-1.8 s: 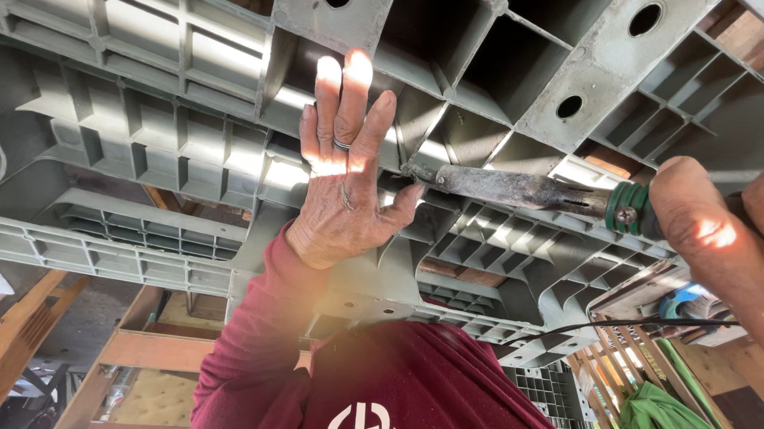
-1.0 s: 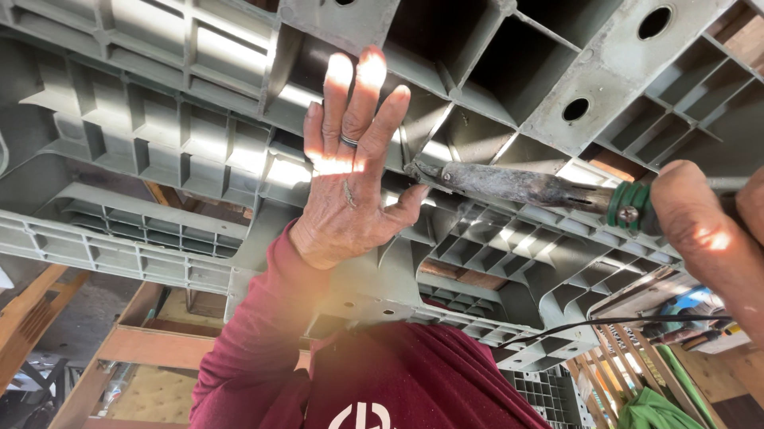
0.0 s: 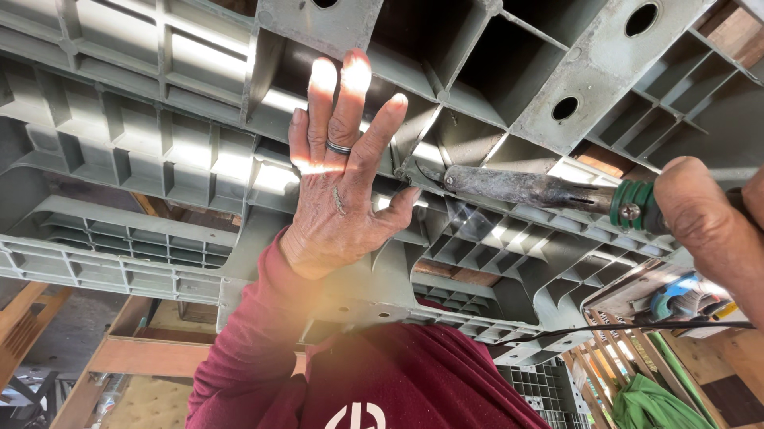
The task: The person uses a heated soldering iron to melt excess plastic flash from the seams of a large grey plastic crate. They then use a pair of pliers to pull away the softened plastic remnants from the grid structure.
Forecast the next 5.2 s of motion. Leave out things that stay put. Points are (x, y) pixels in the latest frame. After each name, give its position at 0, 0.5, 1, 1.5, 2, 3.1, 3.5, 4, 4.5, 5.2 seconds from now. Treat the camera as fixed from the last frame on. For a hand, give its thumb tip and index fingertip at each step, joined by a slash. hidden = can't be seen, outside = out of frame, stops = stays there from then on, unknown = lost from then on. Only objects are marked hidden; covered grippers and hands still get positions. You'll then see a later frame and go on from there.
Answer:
soldering iron with green collar: (573, 197) (576, 203) (584, 211) (579, 212) (570, 208) (579, 219) (586, 223) (586, 225) (590, 221) (579, 224)
left hand: (417, 188)/(394, 101) (414, 186)/(406, 98) (408, 192)/(441, 129) (410, 193)/(438, 127) (413, 193)/(435, 115) (413, 193)/(425, 179) (415, 190)/(426, 182) (417, 193)/(425, 183) (420, 199)/(426, 186) (419, 207)/(431, 187)
right hand: (629, 247)/(648, 204) (632, 253)/(650, 211) (636, 252)/(654, 210) (634, 256)/(652, 215) (629, 261)/(645, 220) (630, 276)/(643, 236) (634, 277)/(647, 237) (640, 277)/(650, 236) (641, 270)/(648, 231) (652, 284)/(662, 246)

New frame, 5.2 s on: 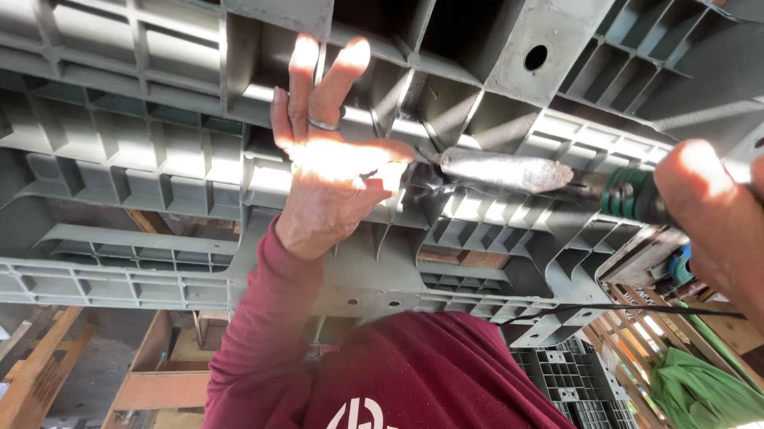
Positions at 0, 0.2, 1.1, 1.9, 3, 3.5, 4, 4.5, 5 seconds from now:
soldering iron with green collar: (571, 185) (580, 180) (443, 266) (427, 279) (442, 278) (429, 286) (444, 281) (470, 261) (462, 261)
left hand: (401, 181)/(411, 159) (409, 172)/(408, 164) (381, 180)/(386, 170) (408, 153)/(389, 150) (391, 154)/(398, 156) (401, 125)/(408, 125) (418, 141)/(422, 128) (414, 150)/(416, 131) (413, 156)/(411, 140)
right hand: (653, 235)/(657, 194) (663, 230)/(666, 189) (444, 323)/(447, 294) (420, 341)/(429, 303) (459, 333)/(455, 309) (429, 342)/(430, 311) (449, 356)/(474, 311) (486, 334)/(512, 295) (478, 342)/(496, 295)

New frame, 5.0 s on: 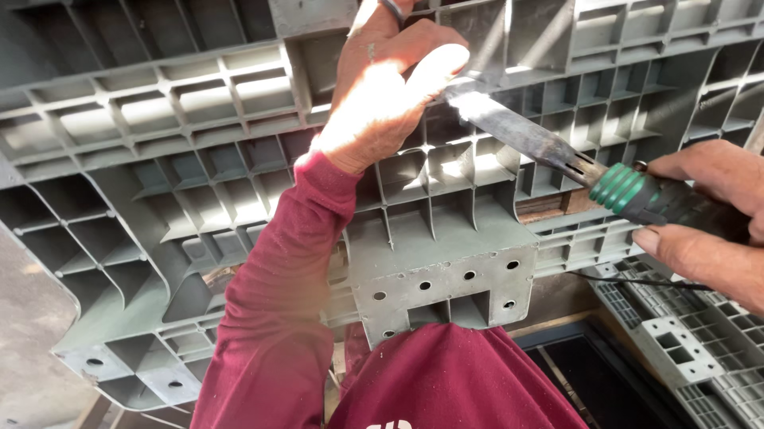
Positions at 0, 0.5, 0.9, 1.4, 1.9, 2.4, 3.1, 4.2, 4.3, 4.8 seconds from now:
soldering iron with green collar: (581, 168) (624, 207) (556, 206) (543, 185) (542, 187) (546, 180) (558, 178) (555, 177) (560, 176) (554, 177)
left hand: (462, 59)/(458, 53) (467, 64)/(456, 69) (461, 96)/(454, 104) (475, 119)/(456, 117) (467, 111)/(454, 112) (471, 114)/(453, 109) (478, 113)/(459, 107) (467, 114)/(459, 105) (469, 115)/(457, 108) (481, 115)/(464, 110)
right hand: (645, 245)/(645, 187) (660, 292)/(678, 228) (577, 258)/(578, 218) (574, 227)/(564, 194) (572, 227)/(565, 199) (579, 220)/(572, 195) (585, 220)/(582, 195) (579, 217)/(578, 186) (584, 217)/(586, 180) (577, 219)/(581, 182)

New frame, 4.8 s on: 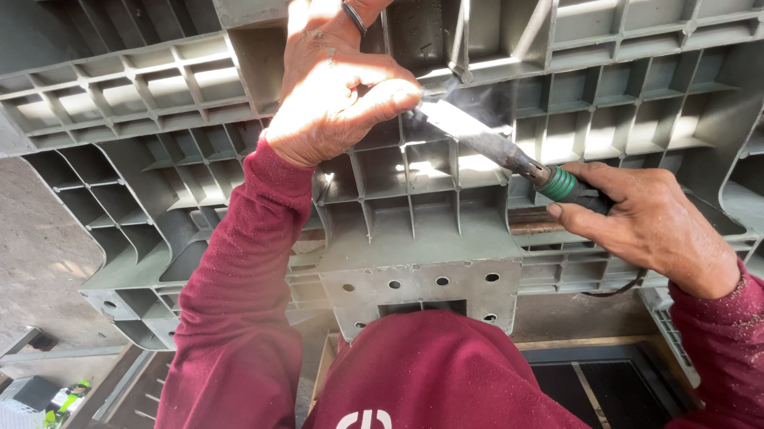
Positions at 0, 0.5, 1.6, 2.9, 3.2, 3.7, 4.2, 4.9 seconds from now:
soldering iron with green collar: (531, 169) (532, 169) (527, 174) (587, 204) (714, 218) outside outside outside
left hand: (420, 96)/(416, 91) (403, 102)/(401, 97) (420, 104)/(410, 102) (423, 26)/outside (673, 272)/(684, 265) outside outside unknown
right hand: (548, 215)/(561, 176) (550, 213)/(562, 176) (553, 218)/(554, 183) (581, 293)/(591, 259) (706, 312)/(727, 278) outside outside outside

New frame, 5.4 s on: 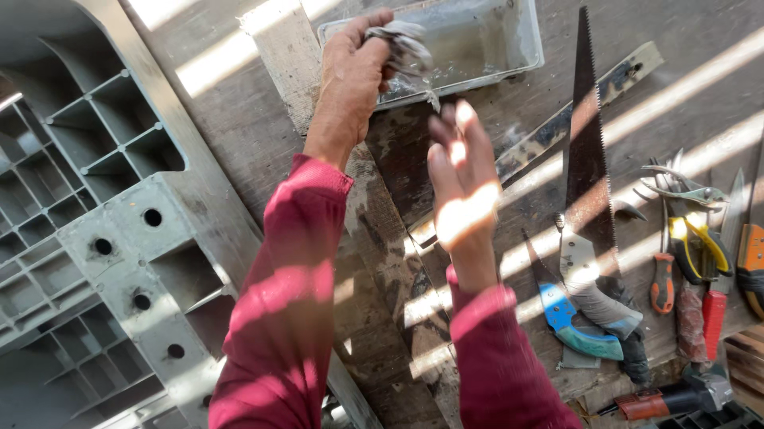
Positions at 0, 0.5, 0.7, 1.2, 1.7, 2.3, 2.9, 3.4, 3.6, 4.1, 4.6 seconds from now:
small wet grey rag: (406, 52) (356, 50) (361, 44) (242, 393) outside outside outside outside outside outside outside
left hand: (384, 38)/(393, 18) (352, 54)/(355, 35) (354, 44)/(349, 25) outside/(188, 401) outside outside outside outside outside outside outside
right hand: (442, 152)/(464, 109) (368, 61)/(367, 38) (368, 48)/(367, 25) (274, 377)/(263, 344) outside outside outside outside outside outside outside

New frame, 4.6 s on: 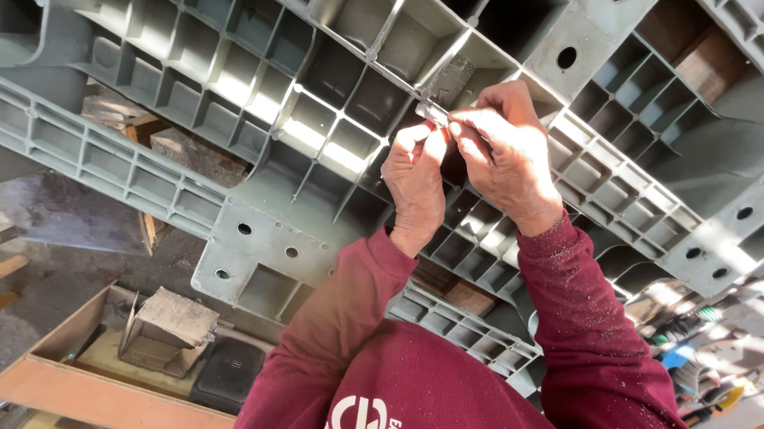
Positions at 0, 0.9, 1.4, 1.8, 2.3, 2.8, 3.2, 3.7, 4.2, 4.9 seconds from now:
small wet grey rag: (432, 116) (432, 135) (464, 104) (465, 102) hidden hidden hidden (479, 109) (461, 94) hidden
left hand: (439, 135)/(438, 126) (432, 146)/(428, 140) (441, 115)/(449, 105) (444, 101)/(457, 90) (480, 118)/(487, 84) (486, 96)/(480, 93) (500, 105)/(501, 95) (447, 119)/(471, 95) (435, 96)/(443, 67) (466, 125)/(470, 111)
right hand: (458, 130)/(457, 115) (460, 129)/(459, 113) (464, 129)/(470, 115) (469, 127)/(476, 110) (494, 110)/(507, 95) (524, 106)/(538, 98) (506, 111)/(520, 100) (507, 108)/(521, 102) (507, 109)/(517, 103) (501, 106)/(514, 98)

